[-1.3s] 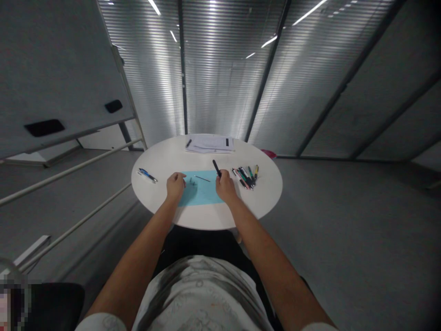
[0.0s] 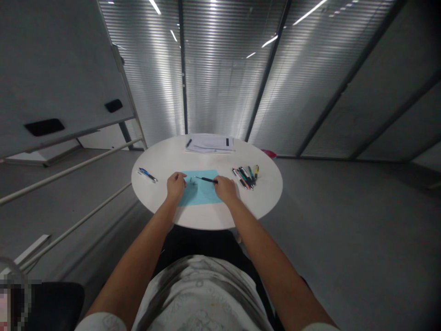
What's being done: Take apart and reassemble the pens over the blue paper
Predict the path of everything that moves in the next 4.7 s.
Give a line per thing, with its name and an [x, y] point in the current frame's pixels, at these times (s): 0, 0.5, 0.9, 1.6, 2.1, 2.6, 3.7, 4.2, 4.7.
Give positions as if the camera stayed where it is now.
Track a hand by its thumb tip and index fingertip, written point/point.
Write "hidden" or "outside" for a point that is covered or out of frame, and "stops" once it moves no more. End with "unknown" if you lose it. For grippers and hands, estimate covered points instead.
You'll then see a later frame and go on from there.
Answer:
black pen barrel: [209, 180] [211, 181] [219, 174] [205, 187] [206, 186] stops
left hand: [182, 175]/[186, 177] [182, 175]/[187, 177] [183, 175]/[187, 177] [183, 175]/[187, 177] [183, 175]/[187, 177] [191, 180]/[195, 178] [197, 179]/[198, 180] [195, 177]/[195, 177] [199, 179]/[198, 179]
right hand: [216, 183]/[214, 182] [216, 183]/[215, 182] [220, 177]/[218, 177] [211, 188]/[204, 183] [213, 187]/[206, 181] [213, 184]/[203, 179] [204, 183]/[207, 182] stops

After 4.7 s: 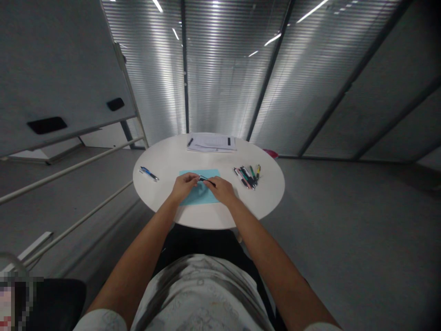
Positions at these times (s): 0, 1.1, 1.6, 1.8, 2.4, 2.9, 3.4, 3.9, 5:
left hand: [200, 178]/[200, 178] [200, 179]/[199, 178] [195, 178]/[197, 180] [195, 179]/[197, 180] [195, 179]/[197, 181] [198, 175]/[199, 182] [193, 171]/[194, 174] [190, 170]/[191, 173] [199, 177]/[200, 183]
right hand: [205, 182]/[205, 183] [206, 181]/[207, 183] [214, 183]/[214, 180] [215, 182]/[215, 182] [219, 178]/[218, 178] [210, 179]/[208, 178] [207, 181]/[208, 177] [206, 181]/[205, 174] [205, 184]/[203, 177]

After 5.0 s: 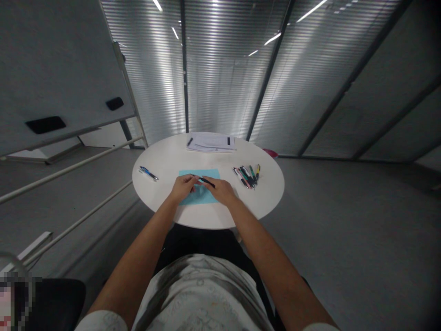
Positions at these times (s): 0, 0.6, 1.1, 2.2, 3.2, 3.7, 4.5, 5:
black pen barrel: [208, 183] [209, 183] [209, 183] [207, 184] [208, 183] [213, 177] stops
left hand: [199, 177]/[200, 183] [200, 177]/[200, 182] [198, 176]/[196, 177] [200, 178]/[198, 180] [201, 179]/[200, 179] [189, 174]/[192, 175] [192, 181]/[191, 177] [189, 182]/[190, 179]
right hand: [205, 184]/[203, 177] [204, 183]/[203, 182] [205, 184]/[205, 184] [204, 185]/[206, 186] [205, 183]/[205, 182] [211, 178]/[212, 178] [214, 179]/[216, 180] [213, 181]/[215, 182]

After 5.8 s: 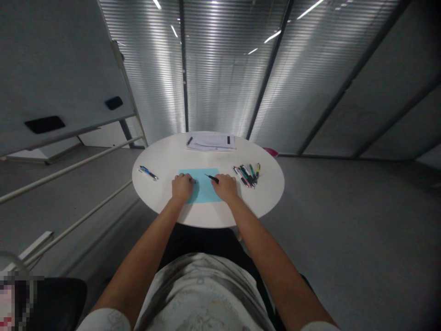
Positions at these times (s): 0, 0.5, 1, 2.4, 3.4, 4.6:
left hand: [192, 179]/[191, 180] [196, 175]/[197, 174] [192, 171]/[189, 171] [199, 177]/[198, 176] [198, 177]/[198, 177] [202, 180]/[200, 184]
right hand: [213, 180]/[216, 182] [213, 180]/[215, 181] [207, 181]/[207, 181] [206, 181]/[202, 176] [207, 182]/[201, 178] [204, 184]/[203, 183]

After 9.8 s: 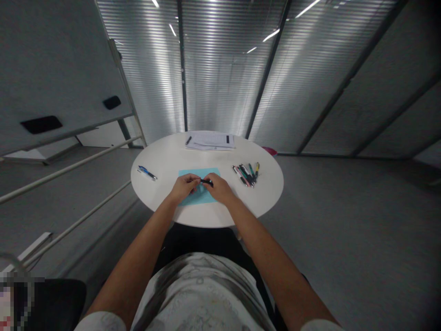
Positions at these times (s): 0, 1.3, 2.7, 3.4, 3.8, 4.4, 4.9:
black pen barrel: [207, 181] [207, 181] [203, 179] [201, 176] [200, 175] [204, 175] [216, 171]
small pen tip cone: [199, 179] [198, 178] hidden hidden hidden hidden [206, 173]
left hand: [201, 181]/[200, 180] [200, 179]/[198, 178] [195, 175]/[193, 177] [190, 173]/[189, 173] [189, 172]/[188, 174] [193, 174]/[192, 177] [199, 182]/[199, 176]
right hand: [204, 184]/[203, 182] [204, 184]/[204, 179] [207, 182]/[207, 181] [210, 176]/[209, 177] [211, 173]/[212, 180] [217, 168]/[217, 178] [232, 164]/[230, 168]

